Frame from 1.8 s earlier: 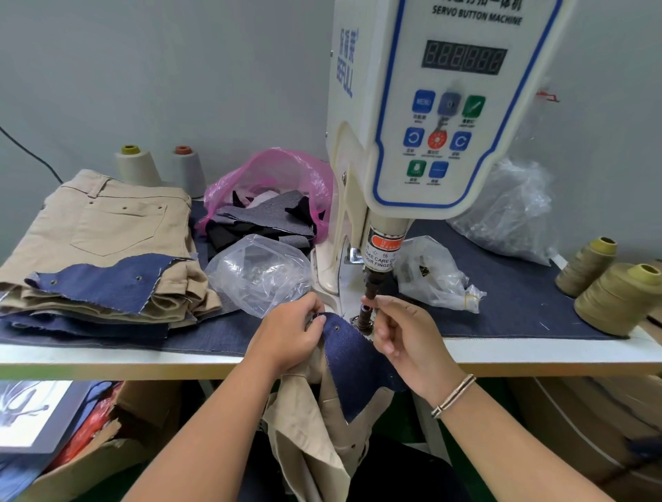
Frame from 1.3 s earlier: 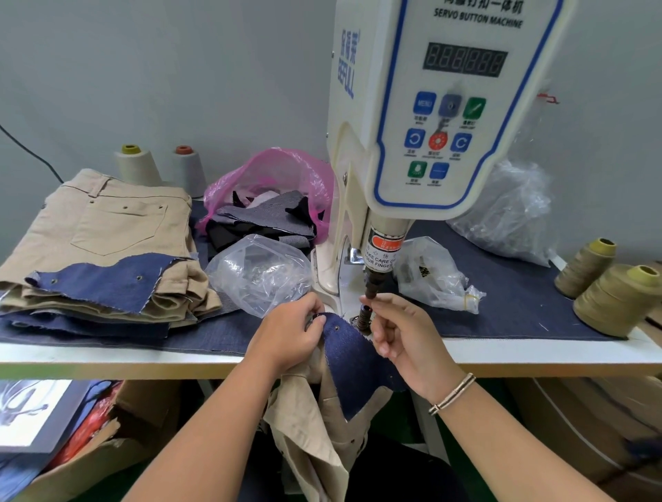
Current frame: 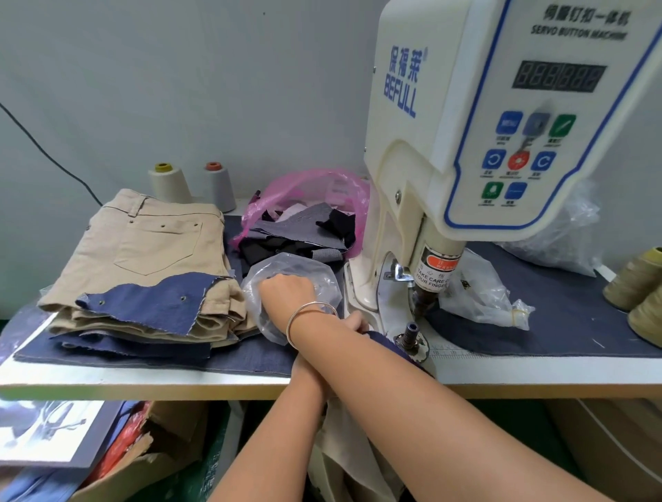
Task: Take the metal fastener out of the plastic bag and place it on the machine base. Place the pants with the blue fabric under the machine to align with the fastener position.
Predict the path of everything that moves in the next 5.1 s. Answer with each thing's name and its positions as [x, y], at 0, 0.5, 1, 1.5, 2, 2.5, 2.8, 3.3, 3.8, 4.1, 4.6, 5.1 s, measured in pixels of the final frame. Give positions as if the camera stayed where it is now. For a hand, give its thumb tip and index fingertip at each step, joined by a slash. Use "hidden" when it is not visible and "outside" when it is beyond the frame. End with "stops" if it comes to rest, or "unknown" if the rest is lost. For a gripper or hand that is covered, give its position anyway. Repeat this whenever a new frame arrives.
beige shorts: hidden hidden [355, 440] [362, 439] [366, 439] [416, 408] [453, 381] [442, 365] [447, 400] [450, 445] [443, 454] [433, 459]
triangular navy fabric piece: [300, 227] [300, 227] [300, 227] [300, 227] [300, 227] [300, 227] [309, 224] [302, 226] [322, 264] [417, 409] [420, 381] [435, 371]
small metal fastener: hidden hidden [376, 330] [412, 323] stops
right hand: [264, 310]/[269, 295] [279, 304]/[274, 287] [379, 335]/[376, 332] [413, 327]/[409, 324] [385, 360]/[383, 323] [450, 308]/[441, 304] [463, 291]/[456, 281] [448, 301]/[426, 295] [461, 302]/[433, 300] [477, 287]/[450, 274] [494, 271]/[471, 266] [470, 316]/[464, 292]

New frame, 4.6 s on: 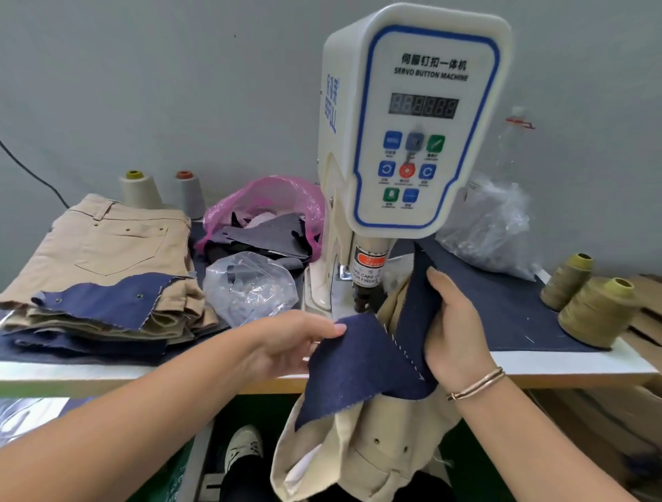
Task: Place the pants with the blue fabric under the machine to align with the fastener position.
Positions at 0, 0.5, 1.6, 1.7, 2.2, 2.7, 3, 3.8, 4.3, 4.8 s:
beige shorts: [372, 435] [356, 435] [423, 430] [424, 424] [390, 411] [388, 419] [401, 420] [344, 411] [339, 399] [333, 406]
triangular navy fabric piece: [352, 367] [359, 355] [392, 342] [390, 342] [383, 333] [394, 351] [392, 353] [358, 350] [354, 347] [351, 353]
left hand: [345, 336]/[352, 338] [358, 332]/[365, 339] [374, 409]/[376, 409] [390, 418]/[396, 399] [318, 322]/[328, 325] [301, 351]/[332, 354] [344, 362]/[343, 363] [308, 337]/[287, 353] [295, 335]/[307, 334] [296, 325]/[304, 334]
right hand: [421, 269]/[404, 266] [394, 307]/[388, 285] [386, 295]/[379, 295] [386, 291]/[379, 292] [414, 316]/[398, 309] [409, 323]/[398, 319] [410, 328]/[399, 319] [390, 323]/[383, 329] [390, 321]/[381, 327] [388, 335]/[399, 335]

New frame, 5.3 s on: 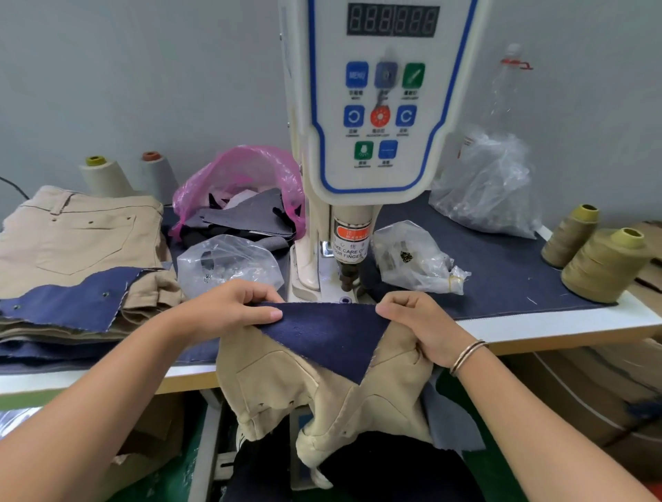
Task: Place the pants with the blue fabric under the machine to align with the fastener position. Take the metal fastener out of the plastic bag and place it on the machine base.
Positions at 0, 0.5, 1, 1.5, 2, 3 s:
beige shorts: [326, 388] [317, 386] [316, 385] [320, 388] [346, 396] [340, 399]
triangular navy fabric piece: [331, 335] [320, 323] [320, 323] [332, 330] [360, 338] [357, 339]
small metal fastener: [345, 300] [349, 305] [353, 310] [357, 315] [379, 324] [374, 326]
left hand: [282, 313]/[283, 321] [268, 299]/[261, 315] [265, 297]/[259, 313] [282, 304]/[276, 318] [308, 305]/[311, 312] [307, 303]/[308, 312]
right hand: [371, 307]/[381, 318] [360, 287]/[354, 300] [360, 287]/[355, 302] [370, 301]/[387, 319] [411, 247]/[407, 252] [407, 252]/[407, 256]

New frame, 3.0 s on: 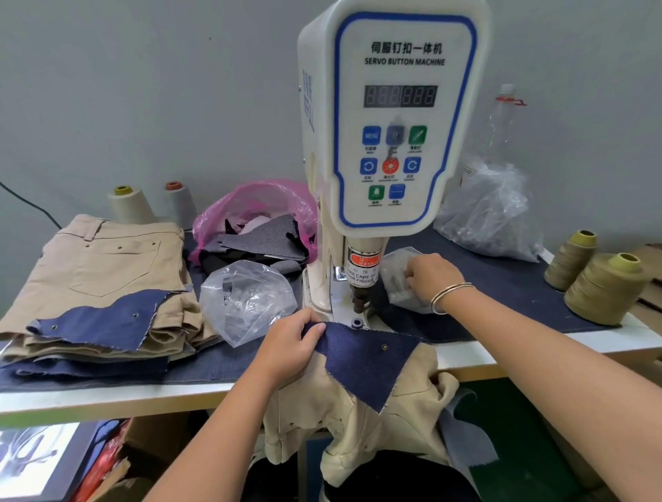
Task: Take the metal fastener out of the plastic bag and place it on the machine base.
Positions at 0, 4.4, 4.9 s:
beige shorts: [352, 419] [324, 424] [343, 425]
triangular navy fabric piece: [367, 359] [343, 375] [356, 370]
small metal fastener: [384, 347] hidden [381, 360]
small metal fastener: hidden [320, 325] [356, 319]
right hand: [414, 275]/[414, 279] [324, 326]/[323, 331] [356, 317]/[359, 320]

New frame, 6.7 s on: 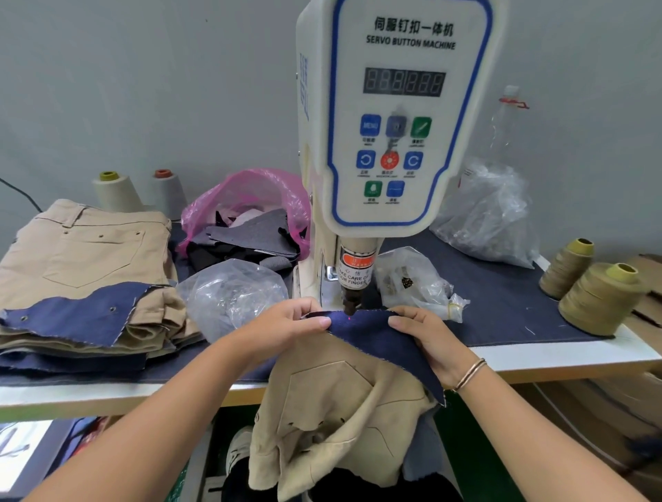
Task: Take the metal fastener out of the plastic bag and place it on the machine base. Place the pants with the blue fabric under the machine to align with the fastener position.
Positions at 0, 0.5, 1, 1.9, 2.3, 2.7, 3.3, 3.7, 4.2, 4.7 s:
beige shorts: [341, 404] [338, 408] [338, 409] [348, 400] [346, 399] [345, 397] [328, 416] [341, 427] [397, 382] [355, 434]
triangular navy fabric piece: [383, 340] [383, 345] [384, 354] [384, 339] [385, 341] [387, 339] [394, 385] [433, 398] [506, 361] outside
left hand: [330, 322]/[325, 330] [332, 322]/[321, 339] [338, 325]/[322, 347] [328, 322]/[316, 334] [323, 322]/[312, 333] [321, 321]/[313, 333] [337, 331]/[323, 342] [395, 291]/[383, 304] [300, 355]/[311, 328] [380, 265]/[387, 286]
right hand: [385, 319]/[374, 317] [381, 323]/[370, 313] [372, 319]/[362, 315] [387, 313]/[385, 325] [384, 313]/[382, 326] [384, 313]/[381, 326] [380, 350]/[381, 358] [342, 320]/[339, 316] [474, 237]/[455, 248] [351, 326]/[366, 300]

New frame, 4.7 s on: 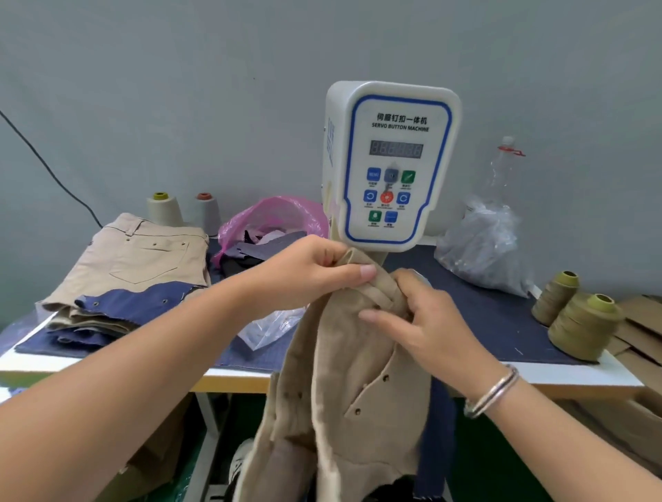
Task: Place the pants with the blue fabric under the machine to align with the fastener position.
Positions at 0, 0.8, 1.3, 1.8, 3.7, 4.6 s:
beige shorts: [352, 388] [423, 360] [399, 354] [450, 395] [177, 250] [126, 258]
triangular navy fabric piece: [438, 445] [561, 453] [491, 469] hidden [135, 212] [72, 283]
left hand: [376, 269]/[381, 286] [359, 378]/[370, 339] [326, 352]/[336, 338] [385, 268]/[393, 273] [96, 226]/[94, 237] [180, 258]/[186, 245]
right hand: [354, 311]/[366, 295] [388, 224]/[406, 260] [459, 223]/[436, 243] [438, 268]/[417, 281] [233, 230]/[212, 219] [195, 286]/[193, 270]

